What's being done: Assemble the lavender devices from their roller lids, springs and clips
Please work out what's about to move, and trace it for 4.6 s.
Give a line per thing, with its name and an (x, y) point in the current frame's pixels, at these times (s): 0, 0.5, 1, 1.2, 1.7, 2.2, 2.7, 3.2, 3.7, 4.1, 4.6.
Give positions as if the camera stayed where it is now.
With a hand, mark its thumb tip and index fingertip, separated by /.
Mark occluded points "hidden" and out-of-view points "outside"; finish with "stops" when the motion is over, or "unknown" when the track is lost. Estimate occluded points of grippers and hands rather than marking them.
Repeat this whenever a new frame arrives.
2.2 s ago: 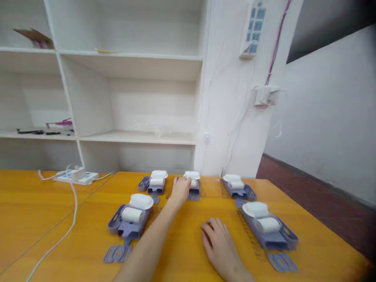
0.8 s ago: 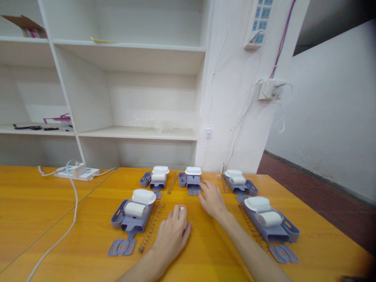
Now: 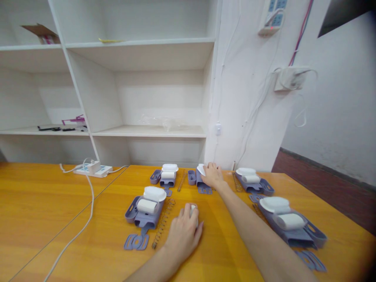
white cylindrical roller: (193, 208) (192, 208) (191, 206) (187, 203) (186, 201) (187, 202) (187, 202) (186, 201) (191, 204) stops
white oval lid: (201, 169) (202, 171) (217, 178) (229, 189) (233, 193) (236, 200) stops
lavender device body: (202, 179) (202, 179) (202, 179) (202, 179) (202, 179) (202, 175) (208, 169) (210, 204) (208, 208) (206, 212) (207, 212)
left hand: (200, 222)/(199, 211) (198, 220)/(197, 210) (198, 217)/(196, 207) (194, 213)/(193, 204) (191, 212)/(192, 202) (192, 212)/(193, 203) (192, 213)/(193, 203) (192, 213)/(193, 203) (190, 212)/(192, 202) (191, 211)/(193, 200) (189, 220)/(199, 207)
right hand: (202, 174)/(204, 168) (205, 178)/(205, 173) (219, 182)/(220, 179) (232, 194)/(233, 191) (227, 198)/(227, 195) (197, 187)/(200, 184) (205, 185)/(207, 174) (213, 233)/(210, 210) (212, 244)/(204, 228) (218, 240)/(207, 222) (226, 237)/(209, 219)

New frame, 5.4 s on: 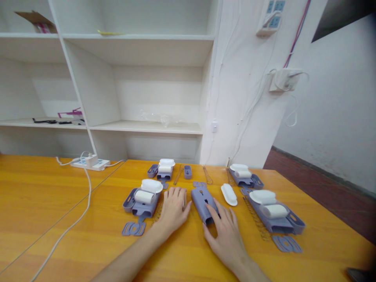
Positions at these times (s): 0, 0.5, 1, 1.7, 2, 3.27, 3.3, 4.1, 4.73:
white cylindrical roller: hidden hidden hidden (184, 188) (197, 198) (221, 207) (220, 207) (215, 196) (213, 195)
lavender device body: (205, 204) (205, 204) (206, 202) (206, 202) (207, 202) (202, 199) stops
left hand: (188, 202)/(188, 194) (186, 196)/(185, 193) (188, 195)/(190, 193) (188, 194)/(192, 192) (195, 196)/(199, 193) (199, 207)/(197, 195) (199, 206)/(197, 195) (197, 209)/(194, 197) (197, 208)/(194, 196)
right hand: (209, 224)/(207, 206) (210, 224)/(207, 205) (211, 222)/(208, 203) (212, 222)/(208, 203) (209, 222)/(211, 200) (221, 207)/(224, 195) (220, 207)/(223, 194) (215, 194)/(216, 187) (212, 193)/(211, 192)

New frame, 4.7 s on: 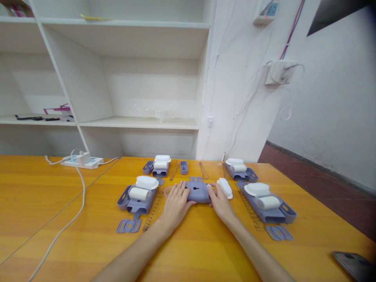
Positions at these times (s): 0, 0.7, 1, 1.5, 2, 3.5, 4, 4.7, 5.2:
white cylindrical roller: (209, 190) (211, 190) (211, 191) (211, 194) (212, 194) (212, 194) (214, 196) (210, 198) (211, 198)
left hand: (194, 202)/(190, 191) (195, 202)/(191, 191) (194, 202)/(191, 191) (197, 207)/(192, 194) (197, 206)/(192, 194) (196, 204)/(191, 194) (197, 206)/(192, 195) (194, 205)/(193, 182) (196, 205)/(193, 183)

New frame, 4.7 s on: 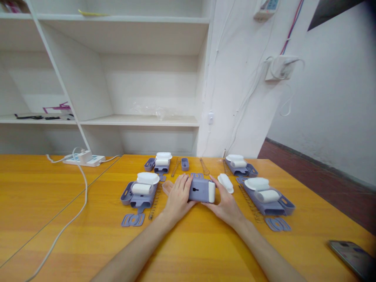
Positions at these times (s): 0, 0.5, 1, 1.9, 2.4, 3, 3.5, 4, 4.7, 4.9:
white cylindrical roller: (211, 192) (212, 192) (212, 193) (211, 188) (210, 189) (216, 198) hidden hidden hidden hidden
lavender device body: (197, 190) (198, 191) (198, 191) (198, 190) (199, 192) (202, 198) (202, 199) (200, 198) (200, 198) (203, 200)
clear plastic cap: (168, 187) (168, 187) (168, 187) (168, 187) (168, 187) (174, 183) (171, 185) (171, 187) (193, 186) (200, 186)
left hand: (196, 199)/(194, 177) (198, 200)/(195, 178) (196, 199)/(195, 178) (201, 201)/(195, 181) (203, 204)/(196, 184) (206, 215)/(202, 187) (194, 192)/(195, 186) (190, 189)/(190, 189) (210, 225)/(214, 217) (209, 217)/(211, 204)
right hand: (206, 201)/(212, 178) (206, 202)/(212, 182) (206, 202)/(211, 181) (205, 199)/(208, 180) (211, 191)/(214, 199) (220, 188)/(220, 199) (214, 196)/(214, 198) (202, 206)/(203, 201) (199, 216)/(195, 193) (202, 207)/(201, 188)

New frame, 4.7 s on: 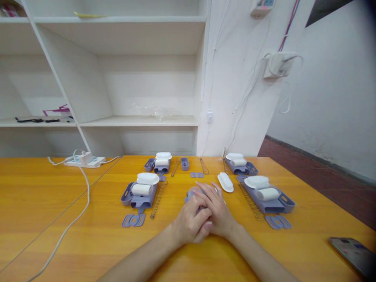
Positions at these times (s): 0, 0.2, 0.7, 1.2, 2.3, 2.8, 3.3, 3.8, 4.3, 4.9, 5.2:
lavender device body: (199, 197) (202, 200) (201, 196) (194, 190) stops
clear plastic cap: (192, 186) (198, 186) (216, 184) (211, 185) (210, 185) (210, 186) (207, 186) (208, 187) stops
left hand: (209, 224)/(213, 216) (208, 217)/(209, 203) (207, 208)/(204, 194) (199, 201)/(188, 184) (199, 202)/(190, 180) (198, 202)/(190, 180) (197, 202)/(189, 179) (197, 200)/(189, 179) (199, 201)/(190, 181) (200, 206)/(190, 182) (200, 204)/(192, 182)
right hand: (198, 215)/(194, 192) (201, 206)/(200, 187) (211, 189)/(220, 174) (216, 199)/(209, 177) (212, 199)/(211, 175) (211, 186)/(212, 177) (206, 190)/(208, 177) (202, 199)/(208, 177) (209, 201)/(210, 178) (212, 203)/(207, 179) (214, 197)/(210, 178)

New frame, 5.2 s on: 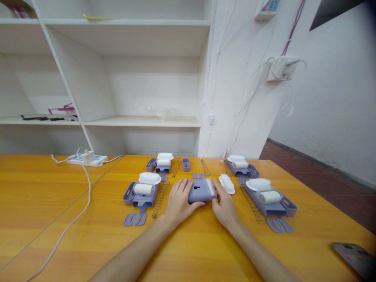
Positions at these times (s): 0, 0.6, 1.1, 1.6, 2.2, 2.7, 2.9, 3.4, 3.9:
white oval lid: (227, 184) (226, 183) (213, 183) (200, 187) (196, 187) (195, 187) stops
lavender device body: (198, 191) (200, 194) (201, 196) (199, 198) stops
left hand: (202, 204)/(194, 182) (203, 208)/(197, 186) (204, 208)/(198, 182) (202, 202)/(198, 183) (194, 192)/(193, 182) (192, 193)/(192, 183) (192, 193)/(192, 183) (195, 194)/(192, 182) (199, 196)/(187, 182)
right hand: (216, 198)/(212, 179) (222, 188)/(224, 181) (216, 188)/(220, 185) (208, 196)/(203, 185) (206, 199)/(204, 182) (205, 200)/(203, 183) (206, 200)/(203, 183) (206, 199)/(205, 181) (203, 202)/(204, 182)

